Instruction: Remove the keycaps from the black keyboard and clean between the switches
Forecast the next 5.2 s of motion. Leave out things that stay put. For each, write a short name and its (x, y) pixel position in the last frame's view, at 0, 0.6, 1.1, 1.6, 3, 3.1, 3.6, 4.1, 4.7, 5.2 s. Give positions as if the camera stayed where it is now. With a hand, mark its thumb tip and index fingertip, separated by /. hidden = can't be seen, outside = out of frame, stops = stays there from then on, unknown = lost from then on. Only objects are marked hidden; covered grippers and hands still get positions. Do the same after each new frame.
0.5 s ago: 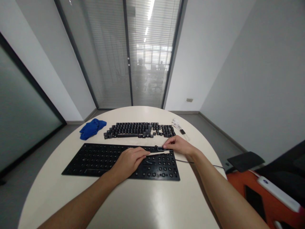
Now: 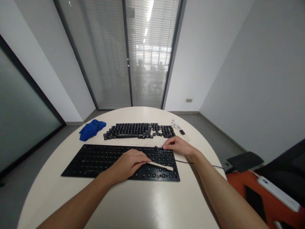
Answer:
cream toothbrush: (157, 165) (159, 171) (156, 157) (157, 154) (161, 161) (161, 162) (162, 166) (162, 166) (163, 169) (160, 164)
left hand: (145, 163)/(152, 163) (147, 165)/(153, 166) (147, 158)/(152, 157) (149, 158)/(153, 156) (151, 165)/(156, 164) (151, 165)/(156, 164) (151, 166)/(156, 166) (151, 166)/(157, 166) (151, 169)/(157, 169) (149, 162)/(154, 163)

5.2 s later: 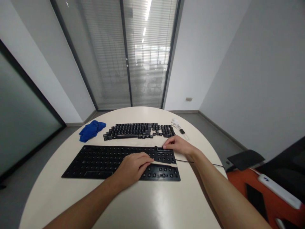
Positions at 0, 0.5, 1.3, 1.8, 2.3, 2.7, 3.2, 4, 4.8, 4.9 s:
cream toothbrush: (160, 163) (156, 157) (159, 173) (155, 157) (152, 154) (152, 153) (151, 154) (153, 163) (154, 169) (153, 169)
left hand: (149, 162)/(154, 163) (147, 159)/(151, 158) (148, 168)/(152, 169) (144, 157)/(149, 157) (142, 154)/(146, 155) (142, 154)/(145, 155) (141, 154)/(145, 155) (143, 160)/(147, 161) (142, 163)/(148, 165) (142, 163)/(147, 164)

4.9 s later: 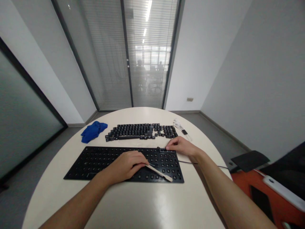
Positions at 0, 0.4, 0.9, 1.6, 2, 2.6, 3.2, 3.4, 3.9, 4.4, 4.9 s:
cream toothbrush: (156, 171) (152, 158) (149, 155) (151, 169) (155, 170) (154, 155) (145, 149) (145, 148) (146, 149) (148, 149) (145, 148)
left hand: (145, 164)/(150, 166) (141, 157)/(146, 156) (140, 155)/(144, 155) (142, 162)/(146, 164) (145, 164)/(150, 165) (144, 156)/(148, 154) (136, 150)/(140, 149) (136, 149)/(139, 148) (138, 151)/(141, 150) (138, 151)/(143, 149) (135, 150)/(139, 148)
right hand: (166, 149)/(166, 150) (167, 149)/(166, 150) (166, 149)/(166, 150) (166, 149)/(166, 150) (166, 149)/(166, 150) (166, 149)/(166, 150) (166, 151)/(164, 150) (167, 151)/(165, 150) (166, 149)/(167, 151) (163, 150)/(162, 151) (162, 153)/(159, 151)

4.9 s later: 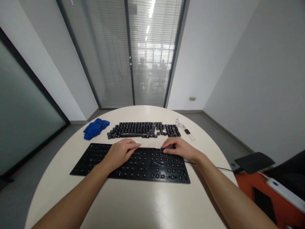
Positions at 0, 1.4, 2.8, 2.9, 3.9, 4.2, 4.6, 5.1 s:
cream toothbrush: (147, 146) (152, 147) (152, 152) (152, 152) (152, 154) (149, 149) stops
left hand: (137, 148)/(141, 146) (142, 150)/(147, 148) (143, 150)/(146, 151) (143, 151)/(147, 151) (142, 151)/(146, 152) (139, 149)/(142, 149) stops

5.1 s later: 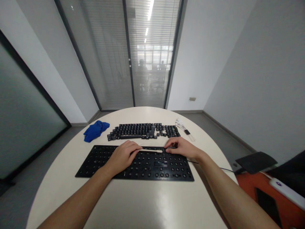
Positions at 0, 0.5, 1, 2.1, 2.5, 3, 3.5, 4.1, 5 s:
cream toothbrush: (148, 151) (147, 151) (146, 151) (146, 155) (147, 155) (150, 161) (151, 164) (151, 163) (147, 166)
left hand: (139, 150)/(142, 150) (138, 151)/(141, 151) (137, 152)/(142, 151) (136, 155)/(142, 155) (136, 156)/(142, 155) (139, 159)/(146, 159) (139, 163)/(147, 163) (139, 163)/(147, 162) (137, 163)/(144, 164)

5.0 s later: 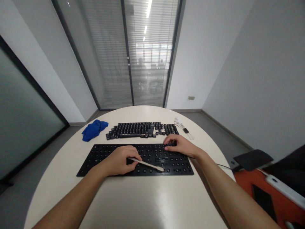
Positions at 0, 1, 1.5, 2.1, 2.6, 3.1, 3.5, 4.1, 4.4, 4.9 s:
cream toothbrush: (146, 164) (152, 165) (156, 168) (149, 166) (145, 164) (145, 148) (144, 144) (146, 146) stops
black keyboard without keycaps: (136, 160) (135, 159) (135, 159) (135, 159) (136, 159) (143, 159) stops
left hand: (136, 162)/(143, 162) (142, 165)/(148, 165) (145, 169)/(151, 169) (137, 165)/(145, 166) (134, 162)/(141, 163) (137, 150)/(140, 149) (137, 147)/(139, 146) (137, 147)/(140, 147) stops
right hand: (165, 149)/(165, 145) (165, 149)/(165, 145) (165, 149)/(164, 145) (165, 149)/(164, 145) (168, 147)/(165, 145) (171, 145)/(169, 147) (169, 147)/(163, 146) (170, 147)/(160, 146) (168, 147)/(159, 144) (163, 147)/(159, 145)

